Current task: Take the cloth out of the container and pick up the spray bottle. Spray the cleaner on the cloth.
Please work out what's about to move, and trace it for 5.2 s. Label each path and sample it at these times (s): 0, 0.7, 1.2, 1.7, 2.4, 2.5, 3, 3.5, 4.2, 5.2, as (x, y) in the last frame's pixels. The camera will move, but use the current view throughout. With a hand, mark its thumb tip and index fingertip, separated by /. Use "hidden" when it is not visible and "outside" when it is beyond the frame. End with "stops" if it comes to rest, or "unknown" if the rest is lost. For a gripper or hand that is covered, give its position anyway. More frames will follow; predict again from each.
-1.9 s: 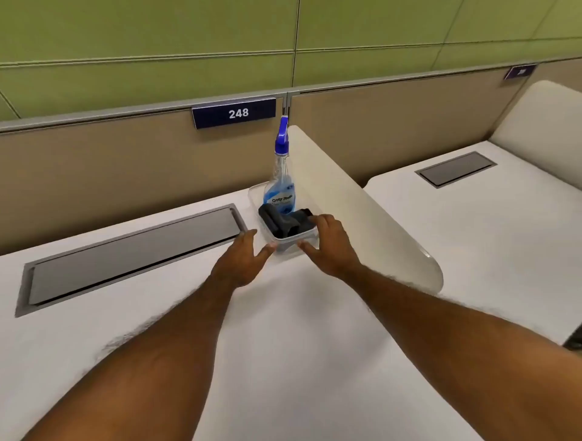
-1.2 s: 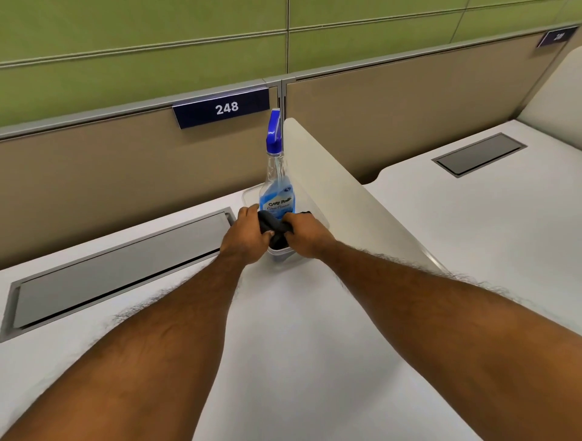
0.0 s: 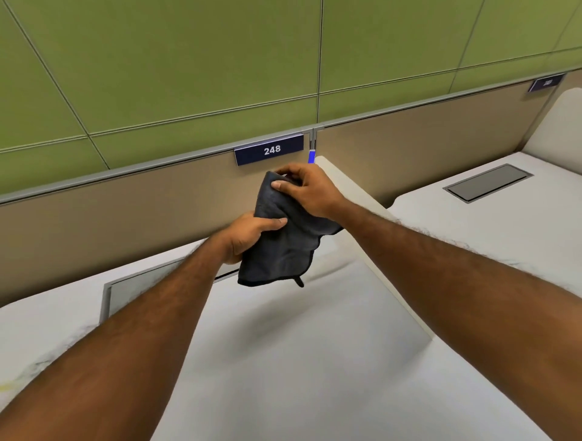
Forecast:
dark grey cloth: (280, 235) (247, 290) (232, 287) (227, 282) (197, 280) (189, 284) (188, 296) (187, 300) (192, 304) (217, 324)
blue spray bottle: (312, 158) (312, 158) (312, 158) (303, 193) (268, 295) (259, 341) (255, 392) (274, 370) (306, 323) (336, 281)
left hand: (287, 221)/(288, 220) (237, 271)/(254, 270) (219, 272)/(232, 269) (216, 269)/(226, 265) (183, 265)/(199, 263) (175, 269)/(193, 268) (163, 276)/(187, 278) (157, 278)/(184, 278) (161, 284)/(189, 282) (189, 308)/(212, 303)
right hand: (275, 183)/(274, 175) (255, 276)/(257, 247) (306, 192)/(329, 178) (299, 177)/(308, 170) (282, 259)/(277, 236) (266, 288)/(265, 269) (226, 328)/(236, 329) (246, 318)/(253, 313) (291, 286)/(285, 271) (324, 252)/(336, 237)

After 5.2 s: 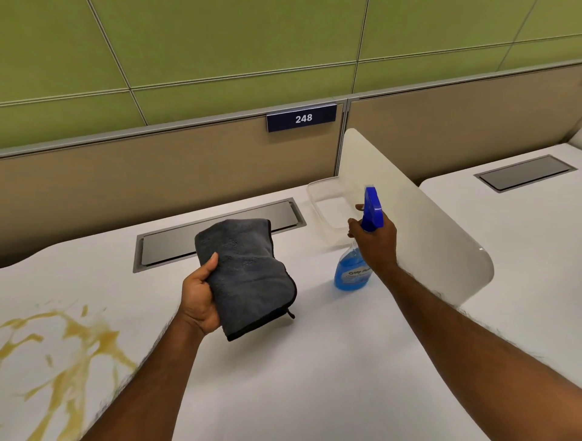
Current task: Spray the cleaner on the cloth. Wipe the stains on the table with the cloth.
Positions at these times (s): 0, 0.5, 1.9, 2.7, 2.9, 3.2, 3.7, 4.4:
dark grey cloth: (246, 275) (240, 280) (156, 402) outside (130, 434) (132, 408) (114, 432) outside
left hand: (222, 258)/(241, 257) (216, 261)/(235, 261) outside/(42, 370) outside outside outside outside outside
right hand: (350, 221)/(363, 208) (351, 266)/(385, 246) (135, 389)/(147, 364) outside/(94, 430) (86, 433)/(125, 393) (81, 410)/(136, 358) outside/(99, 389) outside/(47, 400)

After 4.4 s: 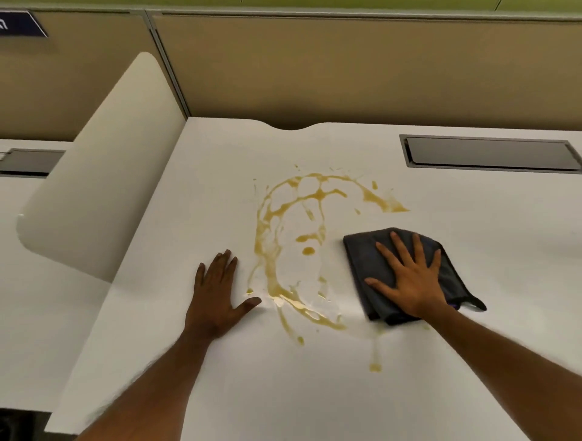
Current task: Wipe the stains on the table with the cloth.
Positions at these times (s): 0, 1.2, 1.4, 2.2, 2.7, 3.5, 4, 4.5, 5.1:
dark grey cloth: (405, 275) (382, 248) (339, 254) (343, 303) (333, 331) (334, 295) (356, 316) (397, 336) (435, 317)
left hand: (255, 295)/(234, 259) (233, 259)/(229, 233) (235, 260)/(231, 233) (229, 268)/(225, 242) (225, 313)/(218, 281) (223, 309)/(218, 280) (235, 315)/(217, 279) (259, 316)/(237, 290) (267, 315)/(239, 289)
right hand: (370, 278)/(380, 242) (348, 255)/(363, 218) (303, 266)/(316, 225) (320, 314)/(311, 285) (302, 346)/(297, 309) (290, 299)/(310, 264) (316, 321)/(328, 281) (356, 341)/(369, 301) (391, 318)/(406, 280)

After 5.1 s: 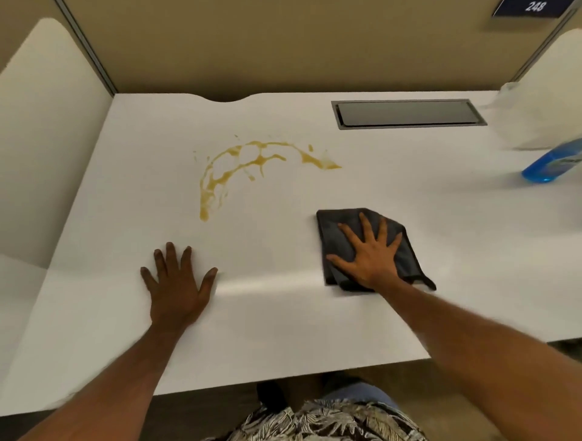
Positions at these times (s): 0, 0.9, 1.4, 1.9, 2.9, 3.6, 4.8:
dark grey cloth: (366, 250) (340, 237) (347, 221) (373, 219) (373, 214) (324, 169) (298, 160)
left hand: (216, 267)/(189, 253) (272, 272)/(258, 244) (277, 273)/(265, 244) (280, 271)/(265, 244) (294, 233)/(281, 215) (289, 218)/(279, 200) (289, 220)/(279, 201)
right hand: (331, 256)/(343, 225) (308, 250)/(315, 217) (311, 231)/(323, 201) (338, 222)/(351, 196) (345, 220)/(350, 194) (299, 174)/(304, 153) (275, 166)/(278, 146)

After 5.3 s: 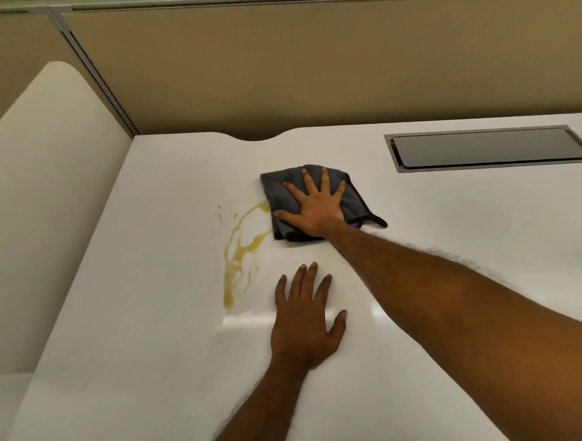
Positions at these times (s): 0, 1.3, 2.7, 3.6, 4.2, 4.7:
dark grey cloth: (311, 204) (314, 229) (268, 237) (233, 302) (247, 375) (274, 419)
left hand: (343, 309)/(328, 277) (195, 353)/(202, 323) (178, 289)/(179, 254) (166, 290)/(169, 258) (161, 321)/(169, 289) (161, 364)/(164, 322)
right hand: (278, 214)/(288, 184) (278, 234)/(293, 204) (232, 251)/(246, 210) (193, 328)/(205, 276) (203, 404)/(213, 336) outside/(241, 373)

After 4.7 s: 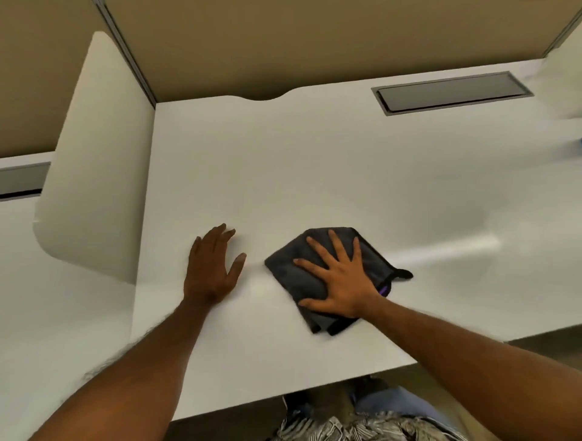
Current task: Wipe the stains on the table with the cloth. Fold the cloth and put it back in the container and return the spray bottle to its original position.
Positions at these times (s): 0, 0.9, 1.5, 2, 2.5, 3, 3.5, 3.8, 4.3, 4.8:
dark grey cloth: (327, 278) (385, 286) (457, 258) (455, 186) (449, 172) (457, 175) (503, 138) (563, 128) outside outside
left hand: (241, 254)/(231, 232) (315, 240)/(302, 219) (352, 232)/(336, 213) (380, 209)/(356, 198) (433, 166)/(410, 159) (443, 157)/(426, 156) (485, 120)/(481, 104) (537, 92)/(513, 81) outside outside
right hand: (301, 299)/(297, 257) (352, 303)/(355, 257) (419, 267)/(427, 228) (422, 189)/(432, 164) (467, 156)/(475, 145) (476, 154)/(479, 165) (542, 138)/(544, 128) outside outside outside

